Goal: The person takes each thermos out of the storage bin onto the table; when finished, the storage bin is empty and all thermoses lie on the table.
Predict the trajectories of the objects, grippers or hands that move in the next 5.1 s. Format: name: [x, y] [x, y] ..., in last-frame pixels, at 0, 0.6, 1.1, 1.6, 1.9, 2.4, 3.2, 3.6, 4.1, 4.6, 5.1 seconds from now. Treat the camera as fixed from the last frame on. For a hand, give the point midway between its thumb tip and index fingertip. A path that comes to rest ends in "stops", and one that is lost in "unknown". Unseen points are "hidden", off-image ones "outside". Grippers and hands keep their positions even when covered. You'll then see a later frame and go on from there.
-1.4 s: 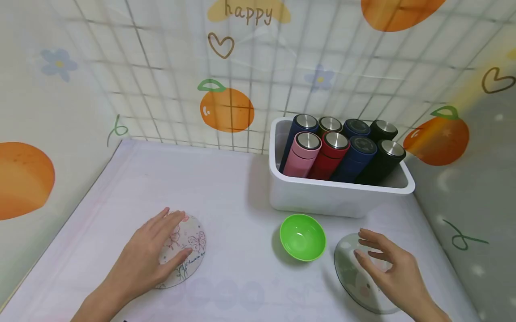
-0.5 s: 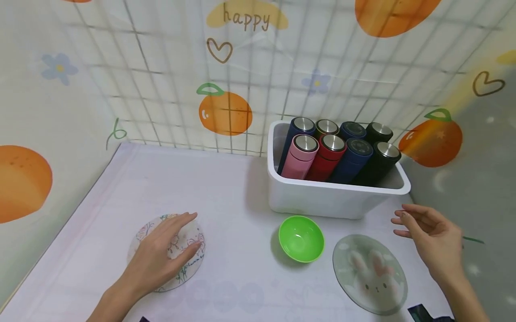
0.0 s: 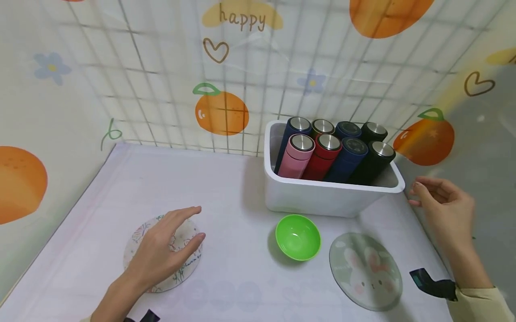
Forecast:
left hand: [201, 223] [211, 218] [220, 206] [249, 179] [265, 166] [282, 158] [301, 144] [302, 145] [303, 148] [303, 151] [306, 138]
right hand: [412, 183] [400, 157] [390, 159] stops

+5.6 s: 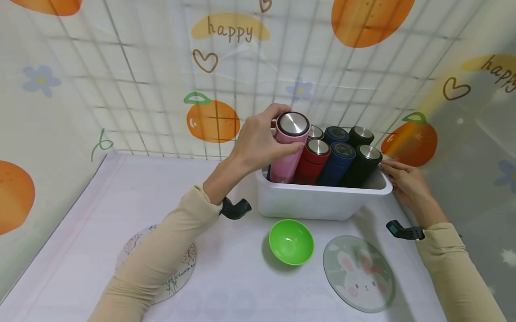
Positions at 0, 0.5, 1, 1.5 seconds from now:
pink thermos: [288, 150] [287, 138] [281, 123] [268, 104]
left hand: [294, 128] [293, 114] [284, 95] [268, 73]

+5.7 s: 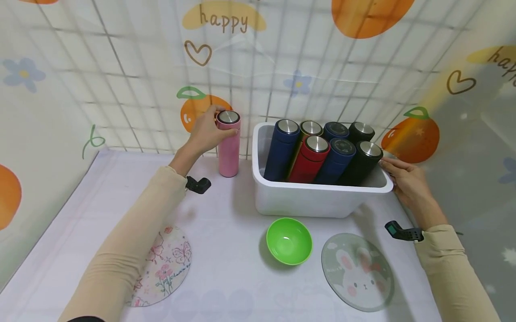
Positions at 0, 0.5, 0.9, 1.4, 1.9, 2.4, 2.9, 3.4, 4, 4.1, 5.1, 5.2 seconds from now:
navy blue thermos with silver lid: [281, 151] [281, 151] [281, 151] [281, 151] [281, 151] [281, 151] [282, 151] [281, 151] [281, 152] [281, 152] [283, 132] [282, 129]
left hand: [229, 121] [230, 121] [228, 118] [237, 105] [272, 116] [284, 121] [287, 127] [286, 131] [287, 131] [287, 131] [288, 109] [287, 106]

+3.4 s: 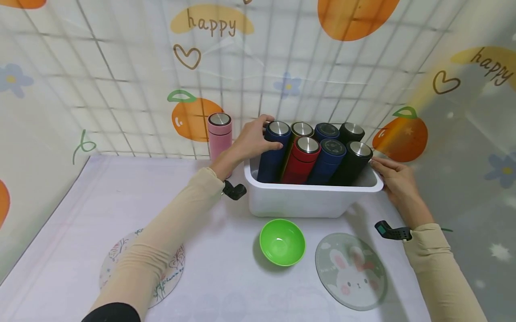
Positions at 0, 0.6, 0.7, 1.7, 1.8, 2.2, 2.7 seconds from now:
navy blue thermos with silver lid: [272, 153] [272, 153] [272, 153] [273, 134] [272, 131] [269, 120] [265, 104]
left hand: [277, 132] [278, 133] [278, 133] [277, 111] [276, 108] [272, 97] [265, 84]

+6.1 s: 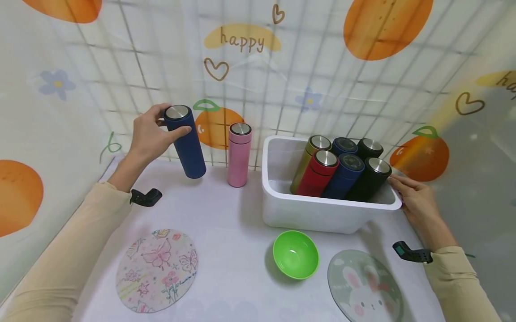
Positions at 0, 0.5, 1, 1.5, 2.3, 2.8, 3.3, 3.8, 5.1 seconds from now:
navy blue thermos with silver lid: [186, 142] [193, 144] [200, 147] [202, 150] stops
left hand: [179, 117] [190, 120] [196, 123] [199, 125] [198, 127] [197, 127] [202, 118] [240, 128] [308, 158]

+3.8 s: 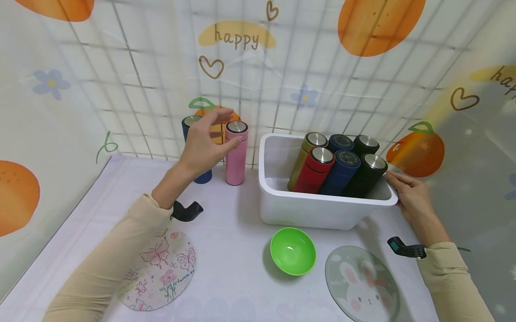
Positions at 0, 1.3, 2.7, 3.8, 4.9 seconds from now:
red thermos: [314, 173] [314, 173] [315, 174] [311, 175] [312, 160]
left hand: [235, 126] [303, 156] [321, 156] [315, 165] [316, 144]

